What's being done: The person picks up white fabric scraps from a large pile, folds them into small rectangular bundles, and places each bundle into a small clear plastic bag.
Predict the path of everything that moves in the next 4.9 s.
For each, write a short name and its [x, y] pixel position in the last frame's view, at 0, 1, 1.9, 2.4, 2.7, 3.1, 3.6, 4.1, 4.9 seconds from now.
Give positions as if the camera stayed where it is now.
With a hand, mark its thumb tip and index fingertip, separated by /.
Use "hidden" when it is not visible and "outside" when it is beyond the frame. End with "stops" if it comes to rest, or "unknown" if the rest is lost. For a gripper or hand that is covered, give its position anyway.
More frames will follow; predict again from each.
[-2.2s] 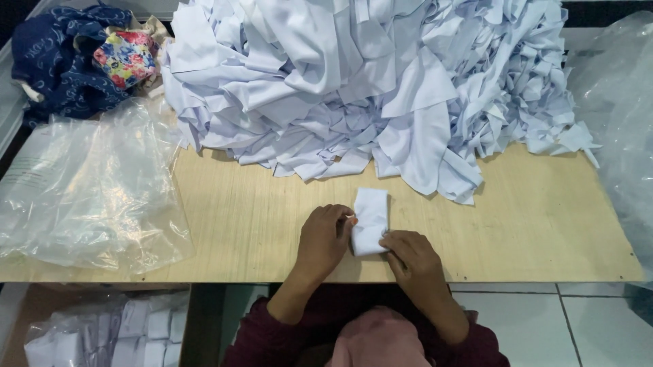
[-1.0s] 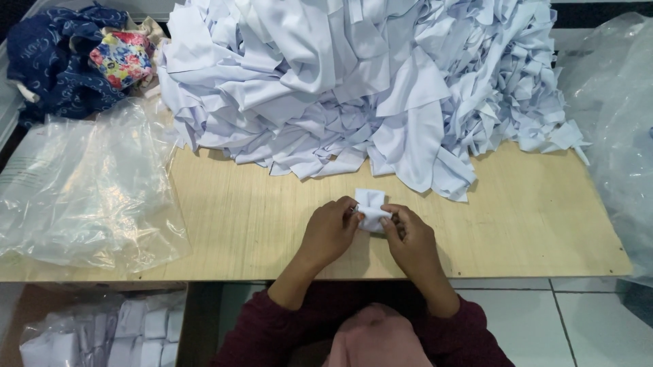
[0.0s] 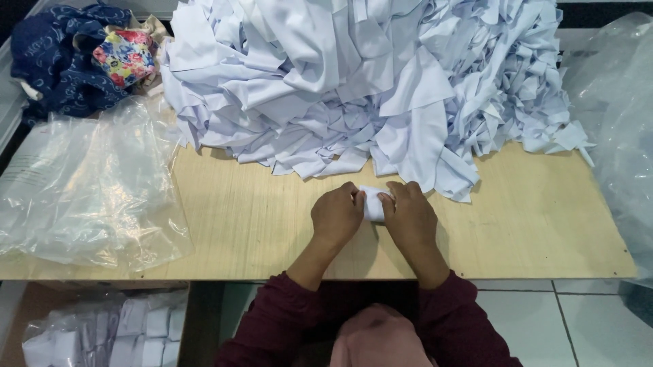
folded white fabric bundle: [373, 204] [376, 220] [374, 213] [370, 222] stops
small clear plastic bag: hidden hidden hidden hidden hidden [145, 171] [158, 169] [116, 191] [239, 192]
left hand: [358, 193]/[356, 199] [360, 236]/[362, 235] [351, 211]/[351, 199] [279, 237]/[286, 227] [196, 238]/[203, 230] [156, 231]/[156, 224] [164, 227]/[154, 222] [90, 242]/[83, 250] [152, 218]/[147, 216]
right hand: [384, 193]/[389, 188] [378, 243]/[386, 230] [370, 245]/[370, 224] [333, 237]/[326, 227] [236, 223]/[226, 218] [165, 212]/[159, 210] [171, 214]/[173, 209] [133, 178]/[144, 164] [269, 160]/[272, 154]

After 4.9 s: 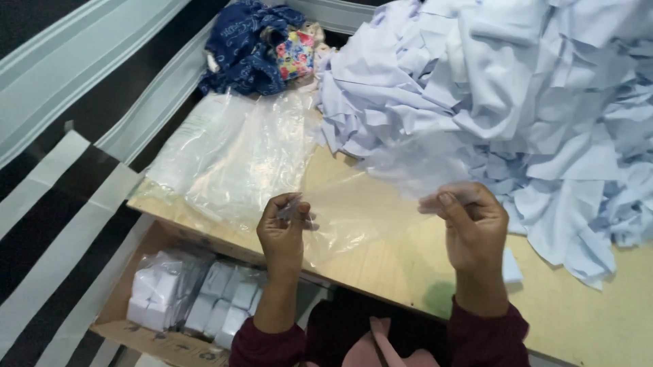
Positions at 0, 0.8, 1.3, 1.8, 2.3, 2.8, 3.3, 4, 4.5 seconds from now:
folded white fabric bundle: [511, 269] [503, 271] [538, 288] [546, 279] [543, 274] [542, 278] [546, 279] [619, 307] [566, 298]
small clear plastic bag: [369, 204] [416, 226] [416, 226] [416, 226] [416, 226] [416, 226] [416, 226] [446, 265] [444, 264]
left hand: [306, 202]/[300, 198] [403, 231]/[380, 205] [525, 291]/[514, 264] [531, 279]/[519, 276] [533, 283]/[517, 267] [525, 281]/[513, 265] [530, 286]/[522, 268] [526, 313]/[519, 304] [538, 290]/[532, 291]
right hand: [441, 195]/[445, 191] [501, 274]/[520, 271] [533, 290]/[549, 277] [543, 288]/[555, 285] [542, 293]/[569, 282] [541, 294]/[552, 286] [535, 292]/[556, 281] [617, 317]/[634, 306] [564, 312]/[580, 296]

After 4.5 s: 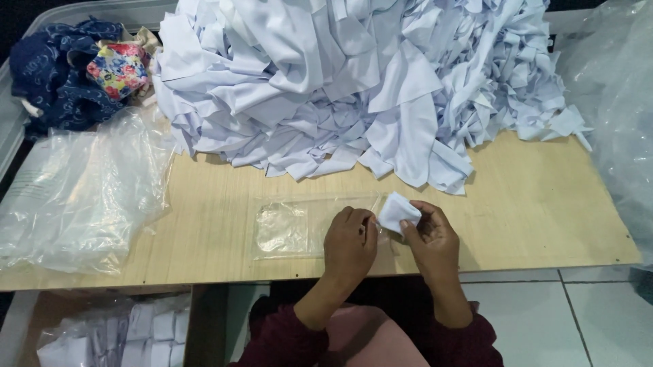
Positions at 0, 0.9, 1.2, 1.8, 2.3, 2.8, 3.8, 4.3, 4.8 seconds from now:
folded white fabric bundle: [398, 213] [363, 236] [361, 236] [361, 230] [347, 238] [335, 250] [332, 249] [322, 255] [324, 247]
small clear plastic bag: [321, 226] [346, 244] [345, 245] [336, 244] [335, 237] [337, 240] [343, 236] [338, 239] [340, 232]
left hand: [372, 218]/[370, 221] [355, 229]/[347, 216] [364, 221]/[360, 211] [357, 213]/[354, 200] [350, 217]/[351, 214] [348, 232]/[359, 215] [332, 217]/[331, 219] [334, 224]/[338, 211] [322, 222]/[331, 207]
right hand: [402, 226]/[412, 205] [371, 234]/[366, 218] [375, 231]/[374, 219] [371, 227]/[373, 217] [360, 239]/[363, 227] [350, 235]/[349, 227] [353, 231]/[348, 228] [351, 236]/[347, 238] [354, 241]/[351, 238]

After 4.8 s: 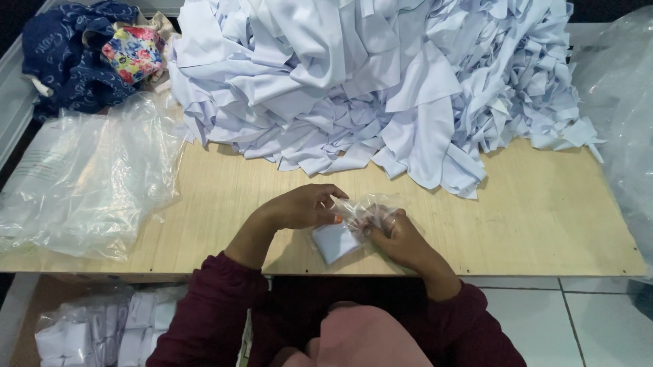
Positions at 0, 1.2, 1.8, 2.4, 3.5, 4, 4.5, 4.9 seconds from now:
folded white fabric bundle: [336, 242] [342, 226] [331, 210] hidden [226, 190] stops
small clear plastic bag: [349, 228] [359, 209] [372, 207] [287, 191] [270, 180] stops
wide tapered white fabric scrap: [426, 141] [426, 141] [426, 141] [428, 131] [396, 224] [370, 228] [367, 227] [365, 224]
left hand: [334, 216]/[343, 202] [338, 189]/[338, 175] [341, 222]/[343, 211] [245, 200]/[259, 191] [330, 217]/[322, 215] [311, 221]/[310, 208] [312, 215]/[307, 207] [313, 215]/[308, 209]
right hand: [364, 237]/[361, 235] [362, 209]/[362, 205] [415, 194]/[424, 184] [399, 157]/[408, 152] [466, 205]/[466, 195] [417, 213]/[416, 205] [421, 213]/[419, 199] [421, 215]/[420, 199]

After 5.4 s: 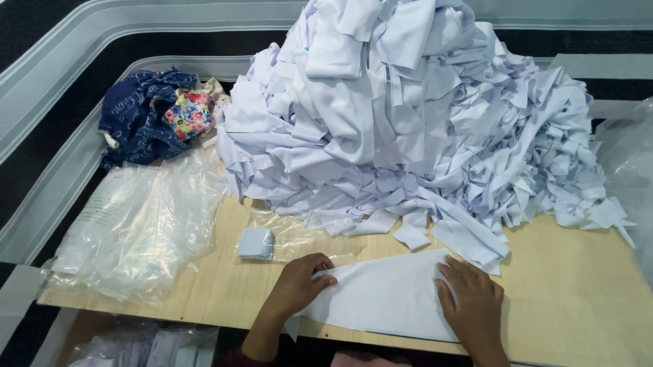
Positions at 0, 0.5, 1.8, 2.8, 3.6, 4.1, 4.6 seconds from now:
wide tapered white fabric scrap: [386, 298] [381, 295] [383, 324] stops
long white fabric scrap: hidden hidden [310, 174] [354, 220] [395, 281] [396, 289] [389, 284]
left hand: [335, 279]/[332, 271] [317, 282]/[311, 279] [306, 173]/[301, 174] [369, 272]/[378, 267] [358, 292]/[356, 273] [324, 262]/[320, 257] [310, 249]/[316, 246]
right hand: [440, 283]/[440, 265] [440, 281]/[439, 264] [437, 265]/[434, 256] [446, 266]/[438, 257] [429, 288]/[439, 283] [468, 278]/[476, 266] [475, 293]/[474, 289]

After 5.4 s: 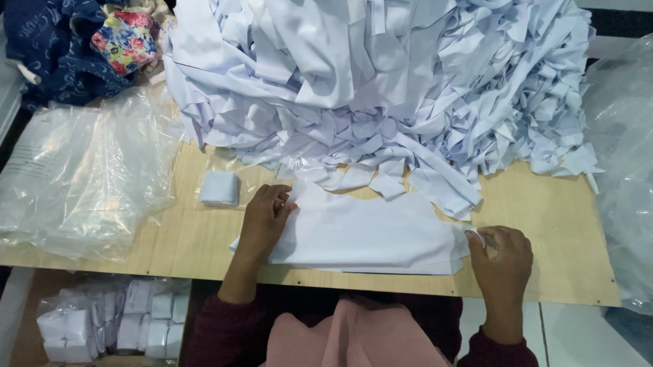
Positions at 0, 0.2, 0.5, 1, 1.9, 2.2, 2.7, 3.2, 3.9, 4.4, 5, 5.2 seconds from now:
long white fabric scrap: [369, 231] [371, 230] [374, 231] [341, 224] [357, 233] [354, 230] [361, 237] [357, 235] [346, 241] [355, 243] stops
left hand: [292, 205]/[290, 189] [289, 208]/[293, 187] [303, 205]/[301, 192] [384, 264]/[391, 246] [238, 222]/[248, 224] [257, 229]/[264, 227] [255, 229]/[261, 234] [260, 234]/[246, 228] [243, 235]/[241, 238] [319, 219]/[316, 216] [319, 216]/[317, 211] [318, 219]/[319, 211]
right hand: [467, 234]/[480, 234] [469, 241]/[477, 241] [475, 238]/[485, 231] [389, 257]/[390, 250] [463, 214]/[464, 213] [436, 219]/[449, 196] [443, 217]/[448, 190] [429, 212]/[435, 194] [409, 219]/[413, 212] [400, 212]/[403, 207] [403, 207]/[406, 207] [405, 216]/[403, 205]

